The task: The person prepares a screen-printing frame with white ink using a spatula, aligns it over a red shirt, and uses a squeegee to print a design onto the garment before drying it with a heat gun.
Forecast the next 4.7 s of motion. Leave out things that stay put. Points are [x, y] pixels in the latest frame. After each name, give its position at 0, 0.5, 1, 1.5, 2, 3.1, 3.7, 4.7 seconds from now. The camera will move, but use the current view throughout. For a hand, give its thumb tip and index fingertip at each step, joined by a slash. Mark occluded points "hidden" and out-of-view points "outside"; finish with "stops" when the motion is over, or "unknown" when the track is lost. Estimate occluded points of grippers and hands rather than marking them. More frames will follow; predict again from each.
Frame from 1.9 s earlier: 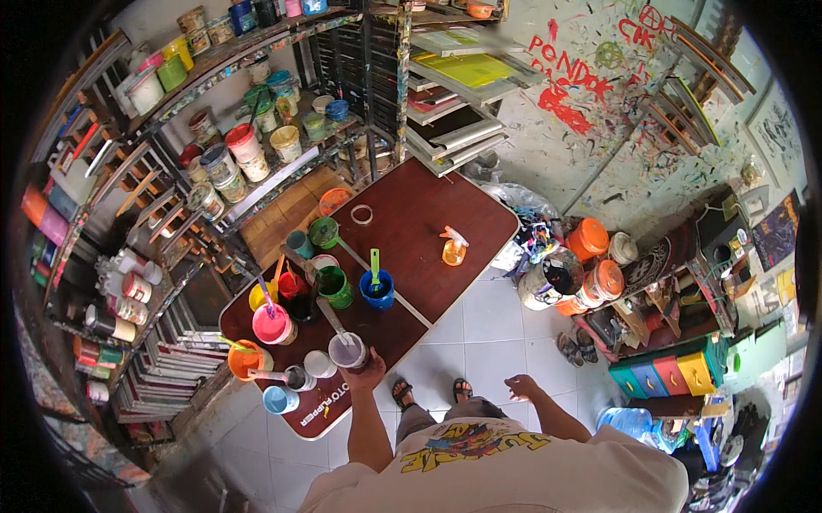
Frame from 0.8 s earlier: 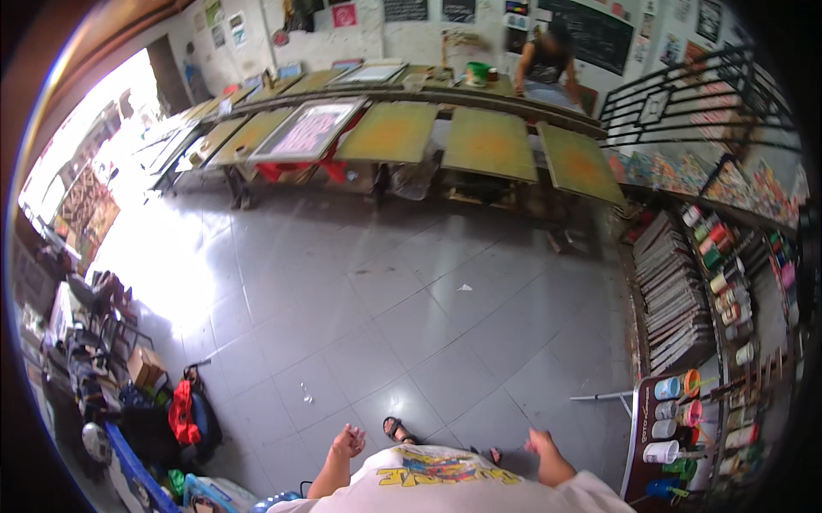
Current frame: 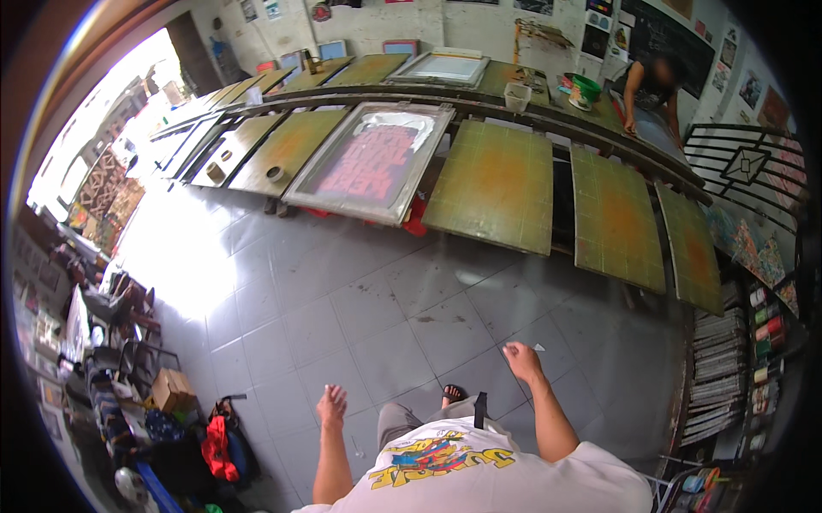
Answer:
left hand: [324, 388]/[332, 387] [272, 245]/[282, 247] [283, 197]/[283, 195] [290, 194]/[293, 205] [308, 177]/[308, 184] [312, 171]/[317, 178] stops
right hand: [502, 350]/[506, 347] [453, 264]/[455, 270] [431, 188]/[434, 194] [433, 179]/[437, 181] [433, 174]/[448, 181] stops

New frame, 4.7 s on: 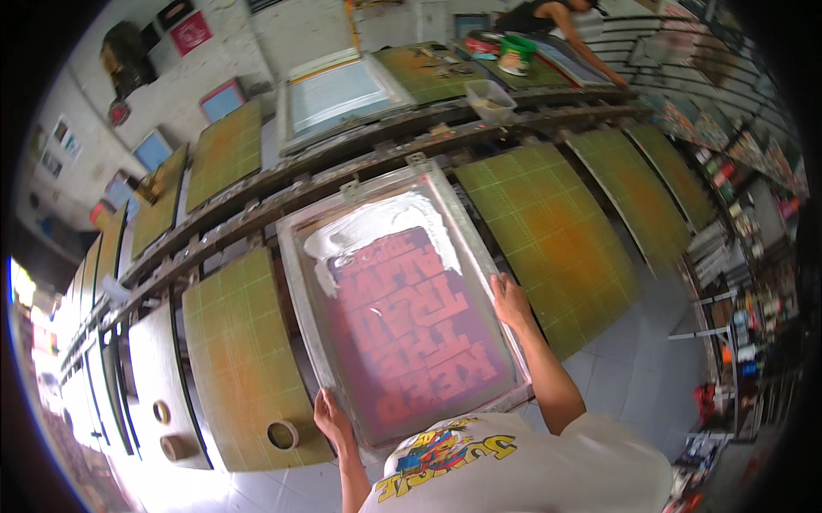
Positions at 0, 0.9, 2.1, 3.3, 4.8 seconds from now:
screen-printing frame with lettering stencil: [401, 308] [399, 309] [398, 315] [400, 317] [410, 333]
left hand: [324, 389]/[331, 387] [327, 390]/[326, 384] [325, 385]/[337, 407] [325, 384]/[337, 399] [327, 445]/[350, 456]
right hand: [495, 277]/[503, 273] [491, 279]/[506, 253] [498, 275]/[499, 257] [499, 272]/[498, 256] [436, 421]/[429, 412]

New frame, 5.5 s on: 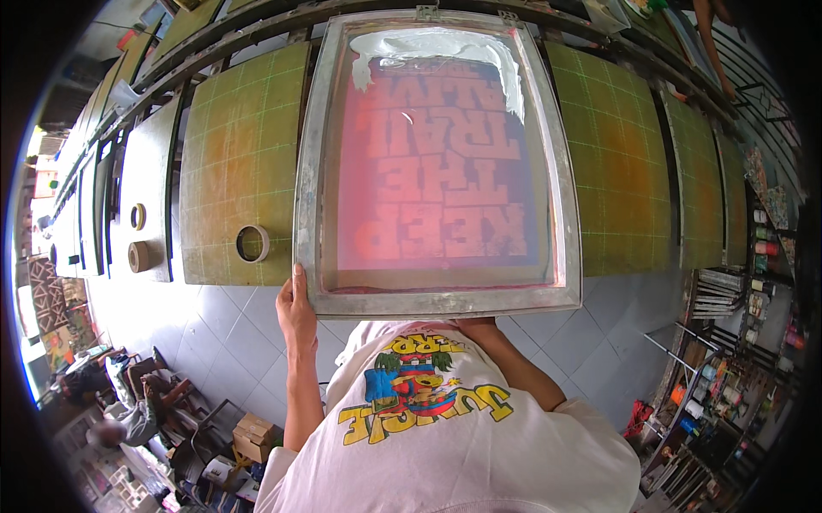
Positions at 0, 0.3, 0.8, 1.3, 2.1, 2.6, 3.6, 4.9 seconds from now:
left hand: [295, 264]/[315, 285] [295, 266]/[314, 287] [294, 267]/[315, 284] [295, 264]/[317, 279] [296, 265]/[317, 279] [305, 264]/[314, 293] [322, 257]/[331, 268] [266, 232]/[232, 222]
right hand: [444, 295]/[436, 286] [456, 258]/[438, 251] [474, 270]/[452, 261] [438, 281]/[442, 266] [442, 284]/[440, 268] [444, 324]/[438, 314] [547, 90]/[555, 72] [565, 208]/[567, 200]

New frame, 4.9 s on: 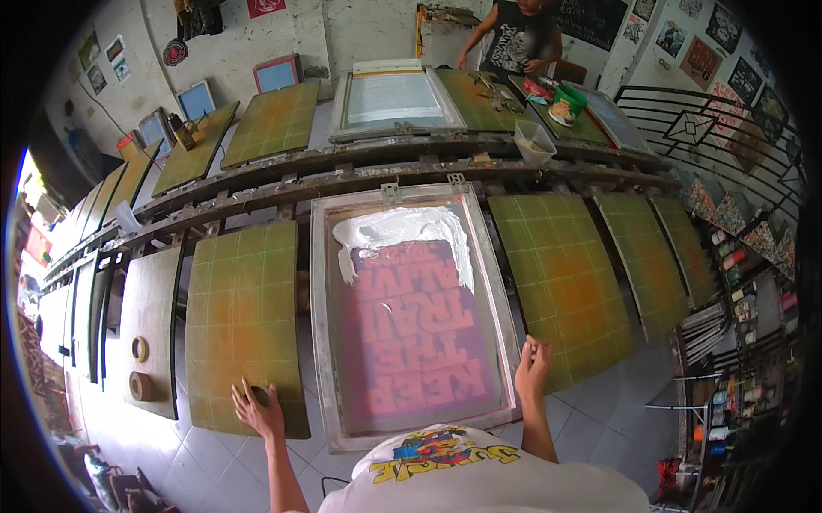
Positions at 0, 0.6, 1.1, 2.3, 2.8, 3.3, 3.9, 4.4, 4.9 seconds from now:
metal squeegee with orange blade: [387, 67] [387, 67] [387, 67] [350, 86] [376, 128] [407, 250] [400, 212] [398, 213] [415, 314]
wide-core roll of brown tape: [258, 398] [231, 370] stops
left hand: [271, 390]/[240, 378] [313, 349]/[300, 337] [294, 315]/[292, 306] [345, 83]/[340, 103] [332, 152]/[322, 147] [345, 269]/[351, 257] [348, 233]/[352, 220] [355, 224]/[350, 213] [356, 330]/[358, 316]
right hand: [525, 343]/[527, 336] [512, 343]/[520, 332] [521, 337]/[524, 329] [531, 276]/[528, 272] [518, 252]/[532, 225] [478, 255]/[473, 246] [451, 213]/[447, 211] [453, 208]/[448, 208] [485, 304]/[476, 304]

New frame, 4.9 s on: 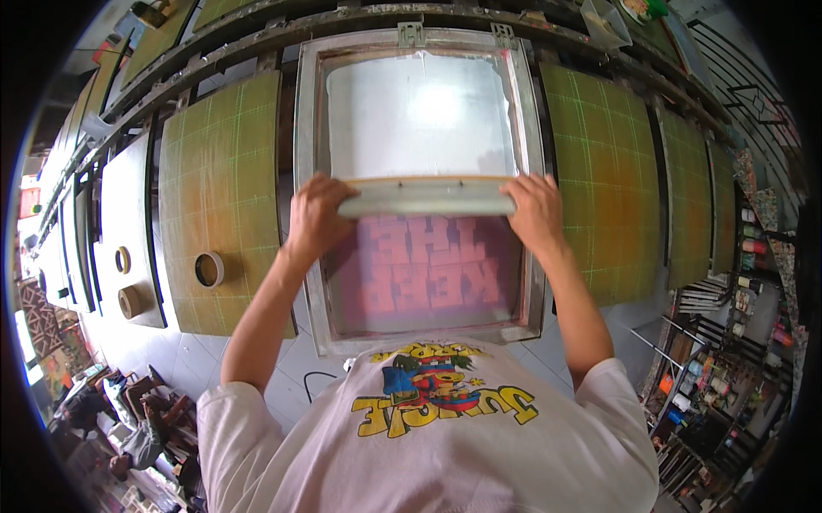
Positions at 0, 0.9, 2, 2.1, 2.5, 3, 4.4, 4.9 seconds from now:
metal squeegee with orange blade: [429, 198] [444, 316] [424, 195] [421, 158] [420, 52] [420, 94] [438, 335] [434, 301]
left hand: [349, 209]/[353, 192] [368, 319]/[368, 307] [346, 231]/[357, 205] [344, 193]/[355, 167] [355, 73]/[344, 49] [352, 106]/[345, 92] [359, 337]/[361, 329] [356, 320]/[358, 307]
right hand: [518, 193]/[506, 192] [518, 305]/[516, 297] [504, 202]/[500, 193] [502, 165]/[496, 159] [492, 71]/[492, 59] [492, 107]/[494, 95] [517, 318]/[513, 314] [523, 299]/[509, 292]

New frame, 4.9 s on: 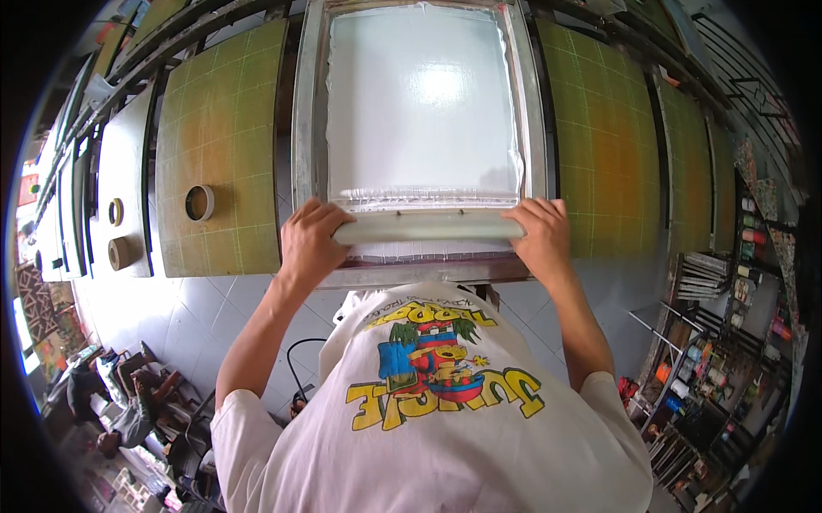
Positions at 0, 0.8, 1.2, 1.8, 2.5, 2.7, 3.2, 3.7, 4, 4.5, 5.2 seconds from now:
metal squeegee with orange blade: [429, 228] [423, 258] [420, 135] [418, 6] [425, 287] [423, 259] [423, 268] [423, 250] [418, 120] [417, 5] [420, 277]
left hand: [346, 255]/[349, 238] [353, 289]/[356, 265] [343, 168]/[351, 139] [343, 22]/[338, 2] [353, 314]/[359, 285] [355, 285]/[357, 260] [344, 291]/[355, 271] [349, 278]/[356, 248] [345, 147]/[352, 117] [346, 23]/[342, 9] [346, 306]/[356, 283]
right hand: [523, 240]/[508, 230] [501, 262]/[498, 253] [500, 143]/[496, 136] [496, 30]/[498, 16] [506, 290]/[500, 280] [504, 263]/[497, 253] [500, 274]/[495, 267] [500, 254]/[495, 246] [502, 131]/[491, 122] [496, 29]/[493, 16] [497, 288]/[490, 275]

